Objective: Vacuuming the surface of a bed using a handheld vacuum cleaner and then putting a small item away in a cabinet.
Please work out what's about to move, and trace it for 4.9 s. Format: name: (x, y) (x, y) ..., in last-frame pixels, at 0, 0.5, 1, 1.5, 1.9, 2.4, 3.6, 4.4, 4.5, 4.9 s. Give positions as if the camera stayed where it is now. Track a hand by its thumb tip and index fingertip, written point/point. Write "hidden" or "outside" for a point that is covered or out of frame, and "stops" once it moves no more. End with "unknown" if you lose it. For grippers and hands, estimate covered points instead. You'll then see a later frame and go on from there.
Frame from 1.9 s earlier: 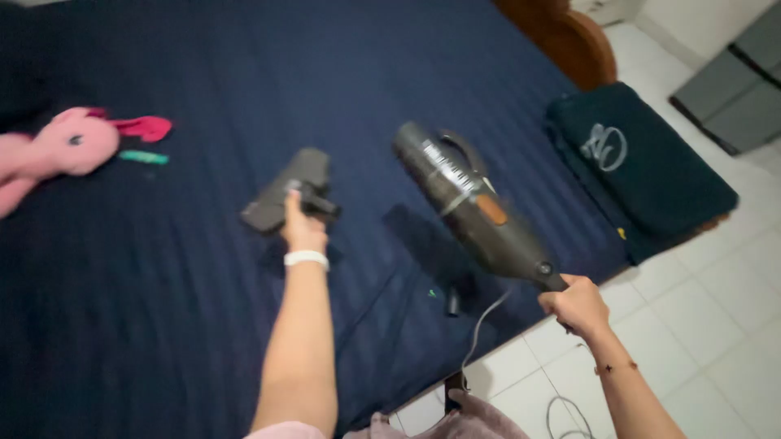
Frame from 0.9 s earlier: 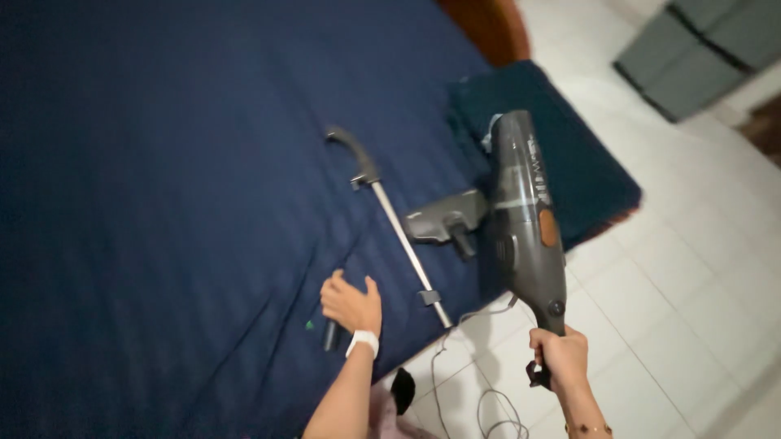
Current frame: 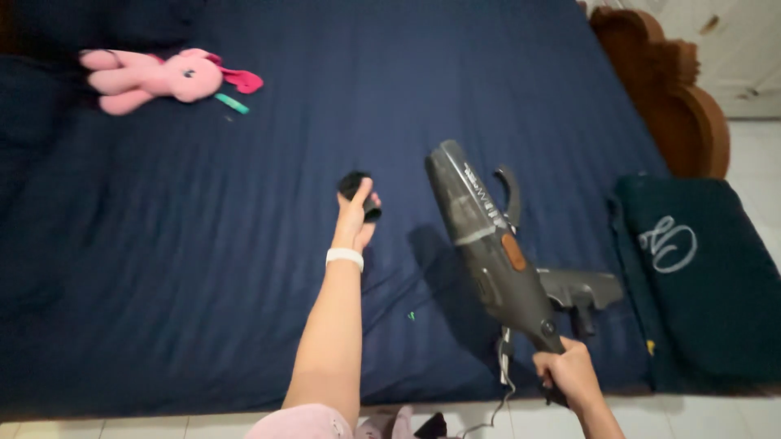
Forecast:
gray handheld vacuum cleaner: (494, 259) (430, 255) (419, 249) (419, 251) (403, 234) (397, 225) (385, 398) (352, 420) (349, 418) (350, 437)
small black vacuum nozzle: (358, 193) (320, 120) (303, 116) (306, 116) (293, 100) (298, 88) (344, 300) (327, 346) stops
left hand: (358, 177)/(353, 181) (346, 126)/(326, 113) (331, 128)/(321, 108) (336, 125)/(324, 108) (323, 114)/(315, 96) (321, 80)/(320, 84) (399, 379)/(378, 351) (370, 400)/(368, 391) (368, 395)/(371, 396) (376, 420)/(354, 395)
right hand: (539, 360)/(541, 363) (487, 359)/(490, 356) (476, 359)/(480, 357) (481, 363)/(475, 352) (464, 350)/(464, 345) (447, 340)/(448, 340) outside outside outside outside

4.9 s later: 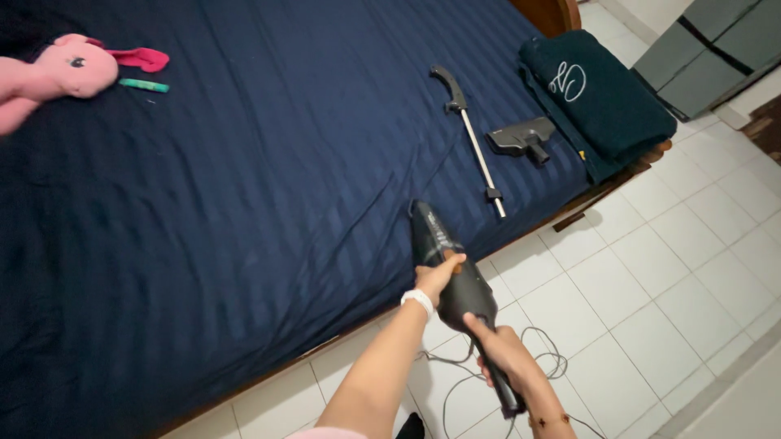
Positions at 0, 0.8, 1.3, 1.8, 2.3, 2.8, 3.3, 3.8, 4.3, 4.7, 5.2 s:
gray handheld vacuum cleaner: (455, 274) (347, 291) (371, 256) (316, 238) (323, 285) (327, 337) (245, 373) (260, 314) (225, 377) (199, 380) outside
small black vacuum nozzle: (417, 207) (275, 260) (309, 216) (261, 199) (262, 241) (258, 291) (133, 338) (200, 273) (126, 354) (84, 360) outside
left hand: (463, 258)/(425, 269) (339, 272)/(326, 298) (369, 235)/(357, 256) (315, 223)/(317, 239) (324, 265)/(323, 282) (327, 315)/(324, 323) (235, 352)/(238, 361) (269, 290)/(272, 298) (224, 354)/(224, 370) (199, 358)/(186, 378) (130, 425)/outside
right hand: (468, 316)/(482, 350) (400, 341)/(414, 345) (409, 310)/(421, 316) (331, 290)/(344, 295) (339, 343)/(353, 348) (353, 420)/(365, 425) outside (274, 382)/(285, 386) outside/(274, 438) outside outside

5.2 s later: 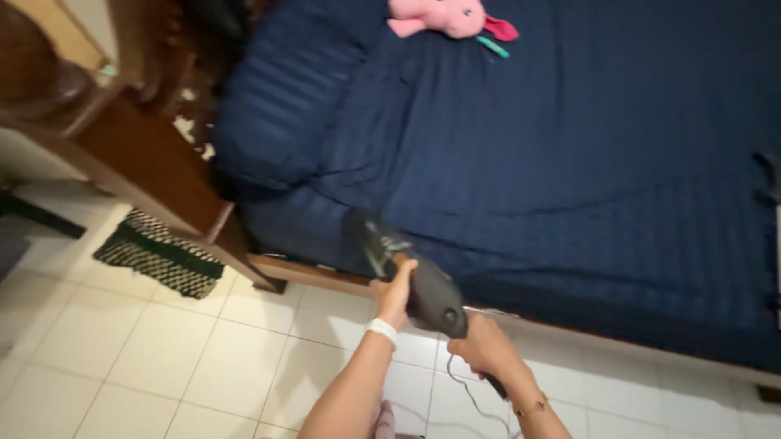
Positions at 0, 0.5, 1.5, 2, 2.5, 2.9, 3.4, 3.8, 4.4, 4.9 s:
gray handheld vacuum cleaner: (415, 279) (400, 251) (412, 257) (408, 237) (444, 244) (437, 165) (410, 74) (408, 104) (402, 168) (434, 210)
small black vacuum nozzle: (354, 218) (340, 199) (349, 202) (368, 181) (389, 181) (401, 102) (391, 35) (391, 59) (376, 117) (410, 151)
left hand: (414, 261)/(385, 274) (400, 236)/(372, 254) (413, 238)/(375, 264) (414, 222)/(387, 235) (445, 226)/(409, 238) (416, 158)/(405, 169) (369, 216)/(370, 203) (362, 210)/(365, 208) (356, 203)/(359, 203) (402, 217)/(401, 219)
right hand: (454, 344)/(459, 339) (421, 302)/(444, 314) (442, 310)/(455, 317) (425, 287)/(438, 296) (463, 310)/(473, 317) (445, 216)/(449, 222) (415, 114)/(419, 121) (410, 143)/(415, 153) (414, 214)/(422, 223) (441, 272)/(447, 275)

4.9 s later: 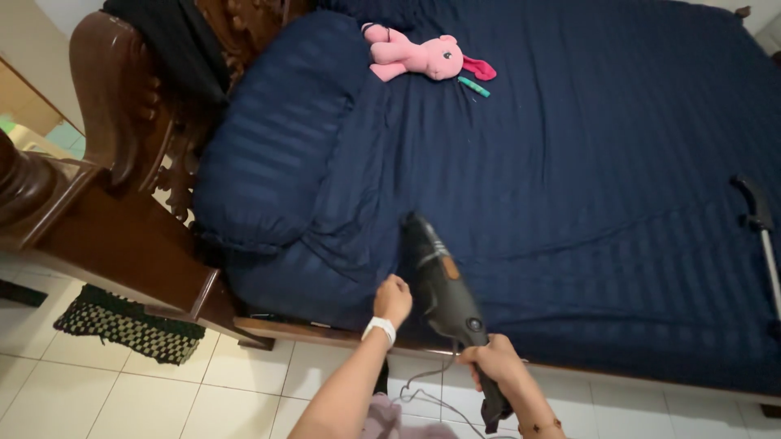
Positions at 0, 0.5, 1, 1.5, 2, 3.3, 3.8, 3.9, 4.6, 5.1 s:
gray handheld vacuum cleaner: (444, 283) (495, 204) (485, 146) (474, 111) (476, 124) (475, 237) (480, 148) (472, 132) (453, 90) (446, 118)
small black vacuum nozzle: (411, 221) (477, 146) (472, 99) (460, 74) (462, 85) (454, 188) (465, 93) (457, 80) (445, 54) (432, 75)
left hand: (404, 282)/(402, 284) (417, 270)/(413, 261) (425, 243)/(419, 234) (434, 189)/(428, 182) (437, 162)/(429, 152) (493, 263)/(465, 257) (482, 184)/(464, 172) (471, 168)/(458, 157) (441, 139)/(437, 134) (453, 147)/(430, 147)
right hand: (462, 355)/(468, 357) (495, 269)/(497, 272) (485, 198)/(487, 202) (476, 153)/(477, 156) (476, 165)/(481, 171) (485, 304)/(490, 312) (477, 206)/(481, 212) (470, 184)/(473, 191) (447, 128)/(448, 135) (448, 153)/(455, 164)

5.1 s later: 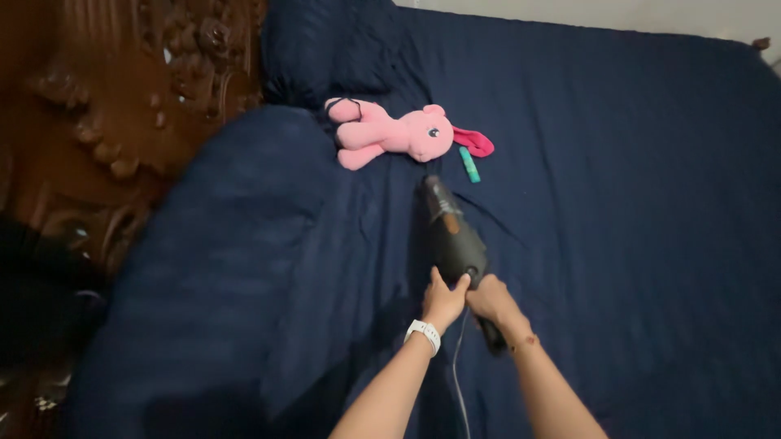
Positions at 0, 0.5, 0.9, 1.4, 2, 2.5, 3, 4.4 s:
gray handheld vacuum cleaner: (453, 235) (467, 328) (483, 428) outside outside outside outside (580, 397)
small black vacuum nozzle: (431, 182) (431, 263) (440, 349) outside outside outside outside (568, 325)
left hand: (465, 274)/(434, 265) (507, 371)/(448, 366) outside outside outside outside outside outside/(529, 410)
right hand: (460, 289)/(470, 303) (487, 420)/(499, 416) outside outside outside outside outside outside

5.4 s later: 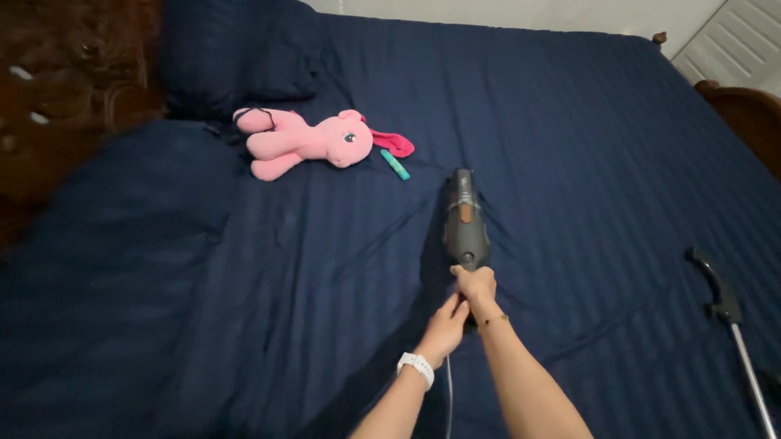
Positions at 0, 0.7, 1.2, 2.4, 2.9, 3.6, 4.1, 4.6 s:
gray handheld vacuum cleaner: (465, 224) (494, 220) (506, 225) (364, 261) (434, 227) (458, 251) (422, 309) (391, 343)
small black vacuum nozzle: (460, 174) (482, 168) (504, 176) (315, 209) (411, 174) (459, 186) (398, 236) (375, 264)
left hand: (468, 303)/(467, 290) (504, 316)/(500, 289) (504, 328)/(497, 306) (401, 291)/(403, 301) (452, 291)/(436, 273) (449, 312)/(433, 300) (455, 348)/(445, 361) (408, 393)/(411, 413)
right hand: (453, 267)/(467, 282) (488, 266)/(498, 280) (492, 260)/(496, 283) (400, 318)/(406, 326) (435, 277)/(449, 291) (459, 288)/(455, 311) (447, 362)/(454, 379) (414, 400)/outside

